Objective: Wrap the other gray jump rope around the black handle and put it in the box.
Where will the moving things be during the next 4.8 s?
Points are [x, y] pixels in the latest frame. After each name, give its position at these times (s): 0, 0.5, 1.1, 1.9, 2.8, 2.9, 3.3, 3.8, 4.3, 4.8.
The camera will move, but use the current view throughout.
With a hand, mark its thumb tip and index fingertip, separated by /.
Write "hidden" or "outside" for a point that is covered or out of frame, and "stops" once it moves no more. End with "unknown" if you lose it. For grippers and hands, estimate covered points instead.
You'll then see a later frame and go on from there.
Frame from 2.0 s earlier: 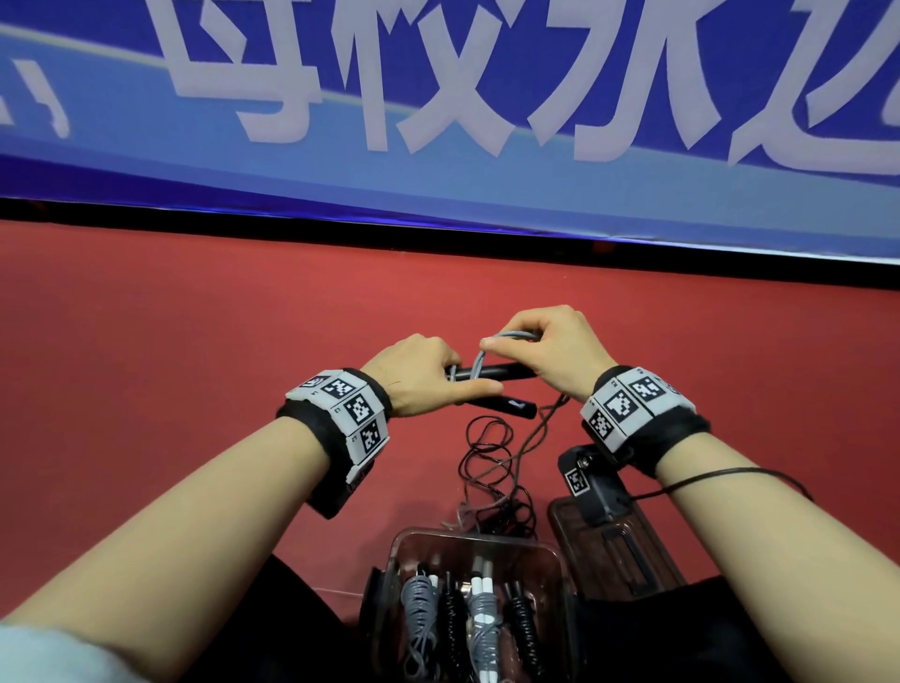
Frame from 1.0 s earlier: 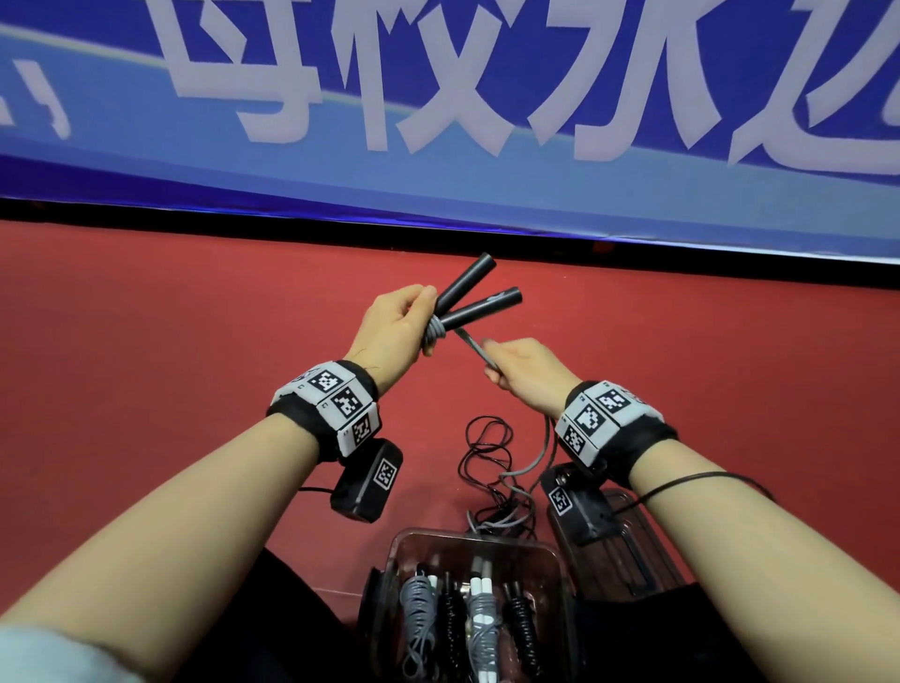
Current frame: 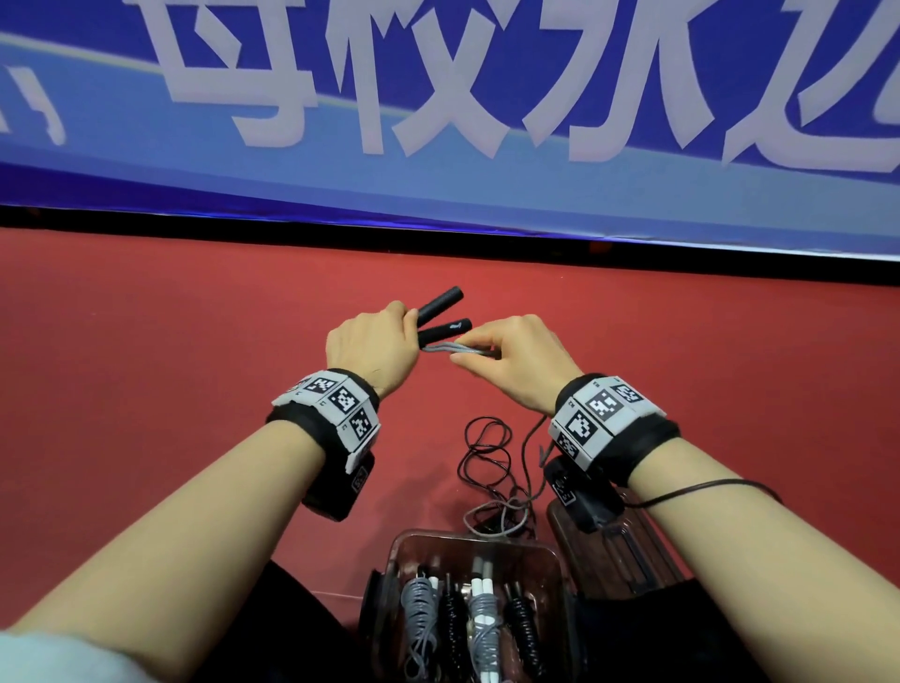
gray jump rope with black handles: [419, 335] [451, 359] [464, 369] [438, 333] [427, 344] [432, 349] [455, 368] [471, 375] [452, 340] [437, 347]
left hand: [413, 307]/[403, 327] [487, 363]/[433, 372] [486, 367]/[462, 380] [440, 311]/[451, 322] [426, 333]/[412, 341] [434, 340]/[422, 342] [495, 384]/[438, 371] [491, 373]/[476, 391] [455, 306]/[469, 325] [433, 326]/[436, 343]
right hand: [452, 347]/[446, 346] [474, 330]/[495, 337] [498, 317]/[490, 345] [478, 332]/[472, 368] [456, 347]/[487, 366] [462, 343]/[481, 357] [472, 337]/[493, 349] [493, 325]/[499, 348] [480, 327]/[473, 369] [462, 358]/[469, 377]

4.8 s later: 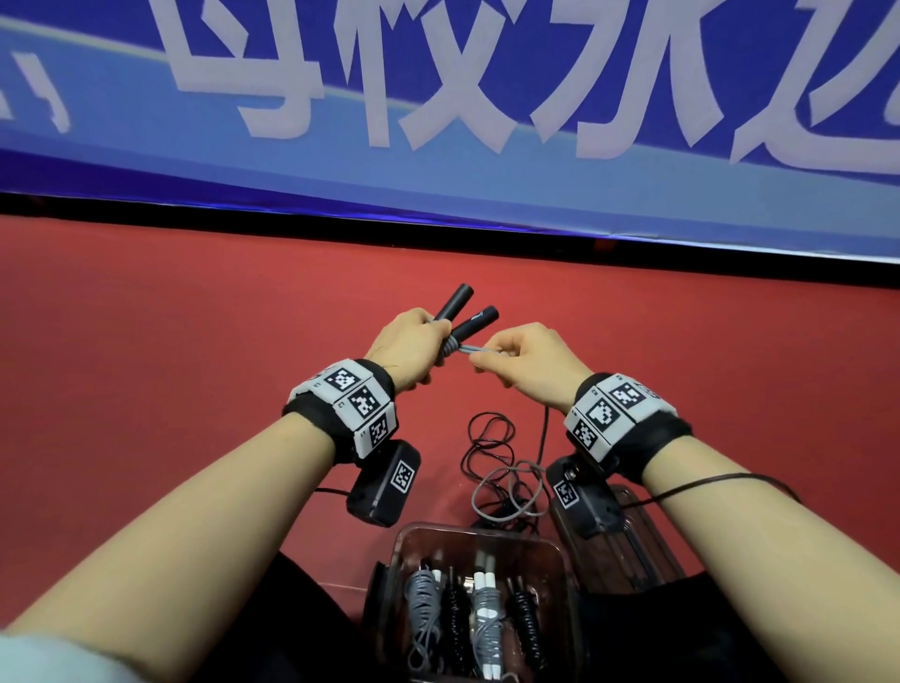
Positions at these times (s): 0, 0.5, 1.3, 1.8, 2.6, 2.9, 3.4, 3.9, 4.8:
gray jump rope with black handles: [449, 341] [429, 330] [476, 369] [486, 364] [429, 325] [433, 330] [469, 359] [475, 375] [467, 334]
left hand: [444, 320]/[447, 337] [426, 312]/[421, 332] [514, 386]/[458, 374] [502, 356]/[485, 373] [431, 302]/[434, 306] [434, 311]/[423, 320] [476, 350]/[460, 345] [510, 387]/[496, 367] [475, 315]/[473, 312]
right hand: [473, 352]/[480, 371] [473, 343]/[475, 355] [482, 312]/[524, 349] [523, 309]/[550, 342] [480, 334]/[469, 358] [471, 348]/[470, 367] [492, 323]/[497, 338] [486, 335]/[512, 347] [489, 332]/[477, 363]

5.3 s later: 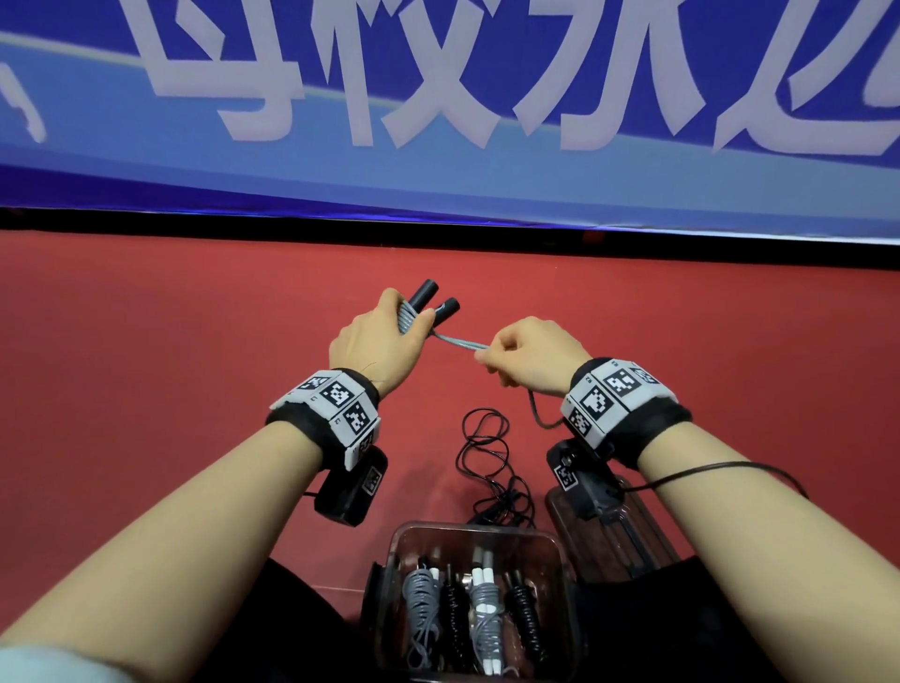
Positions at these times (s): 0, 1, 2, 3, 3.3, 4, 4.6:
gray jump rope with black handles: [412, 318] [424, 333] [438, 358] [445, 363] [451, 379] [429, 341] [401, 305]
left hand: [427, 309]/[402, 315] [434, 327]/[406, 329] [454, 328]/[457, 353] [461, 337]/[456, 367] [482, 349]/[479, 385] [444, 291]/[462, 331] [393, 251]/[435, 276]
right hand: [474, 346]/[492, 370] [463, 316]/[467, 336] [509, 359]/[515, 357] [515, 326]/[501, 308] [513, 346]/[477, 308] [475, 397]/[475, 374] [521, 396]/[493, 359]

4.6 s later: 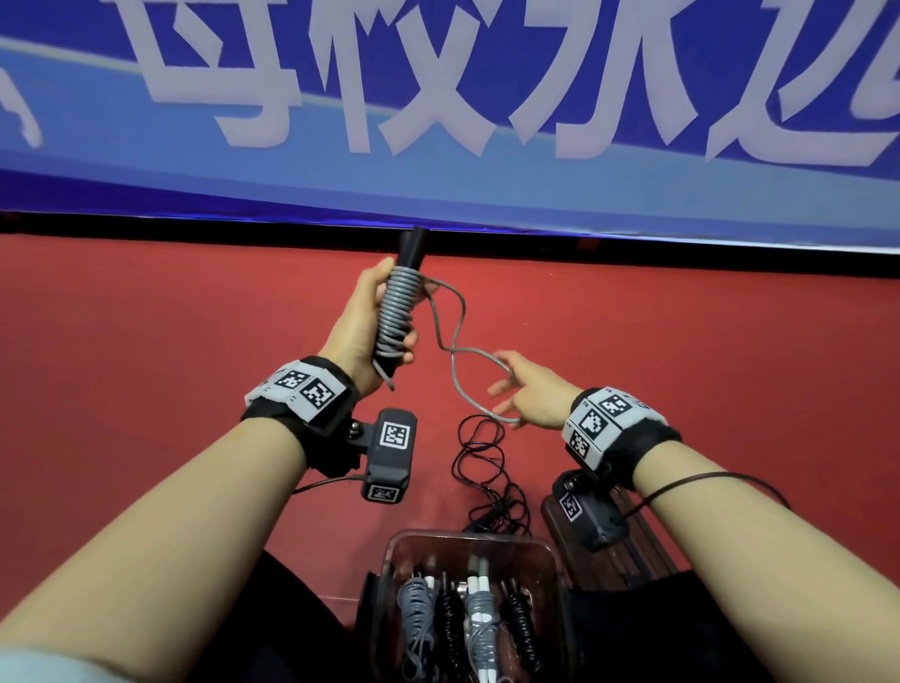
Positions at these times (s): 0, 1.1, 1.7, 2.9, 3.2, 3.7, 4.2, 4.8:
gray jump rope with black handles: [398, 313] [461, 342] [446, 338] [462, 380] [470, 351] [435, 328] [396, 316] [396, 312]
left hand: [390, 260]/[431, 285] [468, 294]/[490, 330] [445, 302]/[448, 332] [507, 383]/[482, 389] [482, 308]/[482, 324] [433, 267]/[465, 305] [379, 261]/[412, 297] [377, 264]/[413, 299]
right hand: [517, 403]/[489, 367] [465, 370]/[461, 346] [477, 343]/[472, 359] [464, 340]/[486, 352] [479, 309]/[474, 329] [456, 309]/[456, 357] [414, 361]/[422, 385] [445, 324]/[437, 343]

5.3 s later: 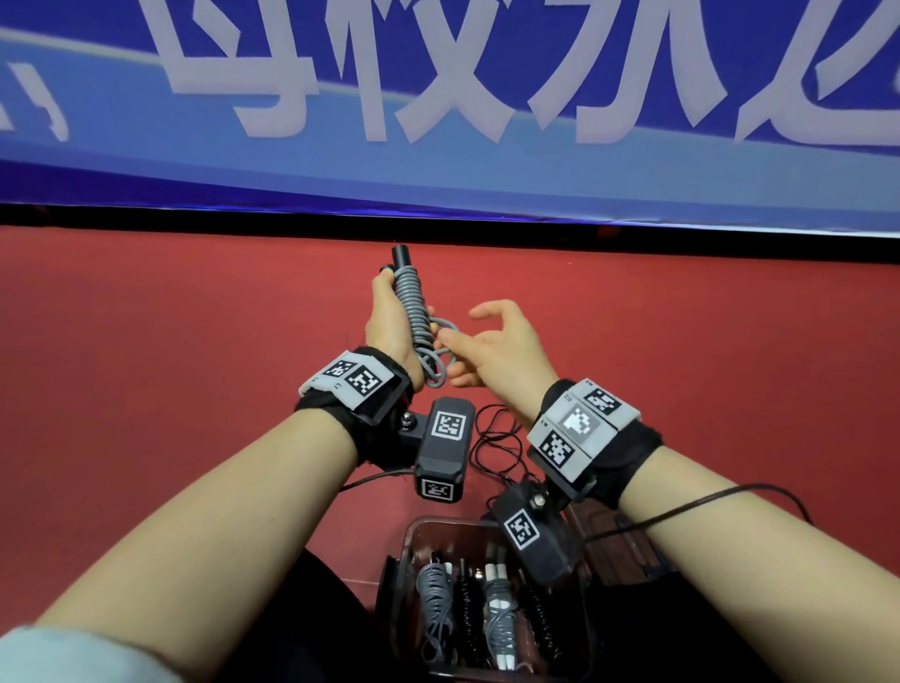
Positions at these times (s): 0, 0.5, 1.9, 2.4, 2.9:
gray jump rope with black handles: [413, 310] [401, 315] [396, 324] [408, 308] [431, 303]
left hand: [395, 269]/[425, 303] [380, 276]/[407, 311] [381, 290]/[395, 322] [394, 265]/[422, 290] [408, 257]/[437, 310]
right hand: [441, 332]/[459, 322] [430, 372]/[434, 348] [422, 386]/[433, 374] [430, 376]/[438, 380] [428, 377]/[435, 383]

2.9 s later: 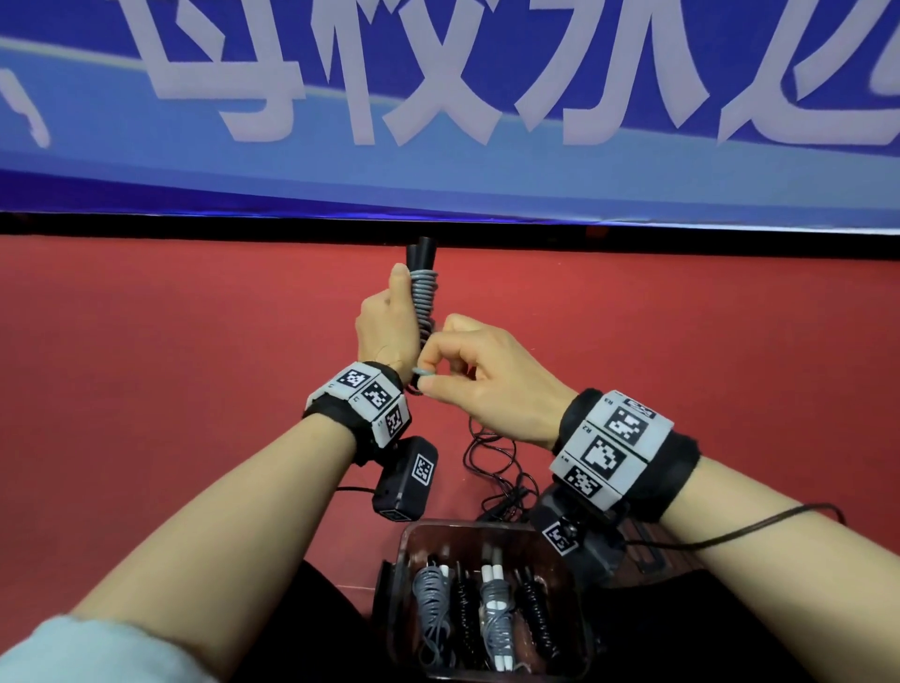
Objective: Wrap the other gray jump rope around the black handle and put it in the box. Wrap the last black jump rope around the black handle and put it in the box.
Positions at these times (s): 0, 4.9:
gray jump rope with black handles: [422, 306] [479, 609]
right hand: [420, 379]/[427, 385] [475, 489]/[482, 492]

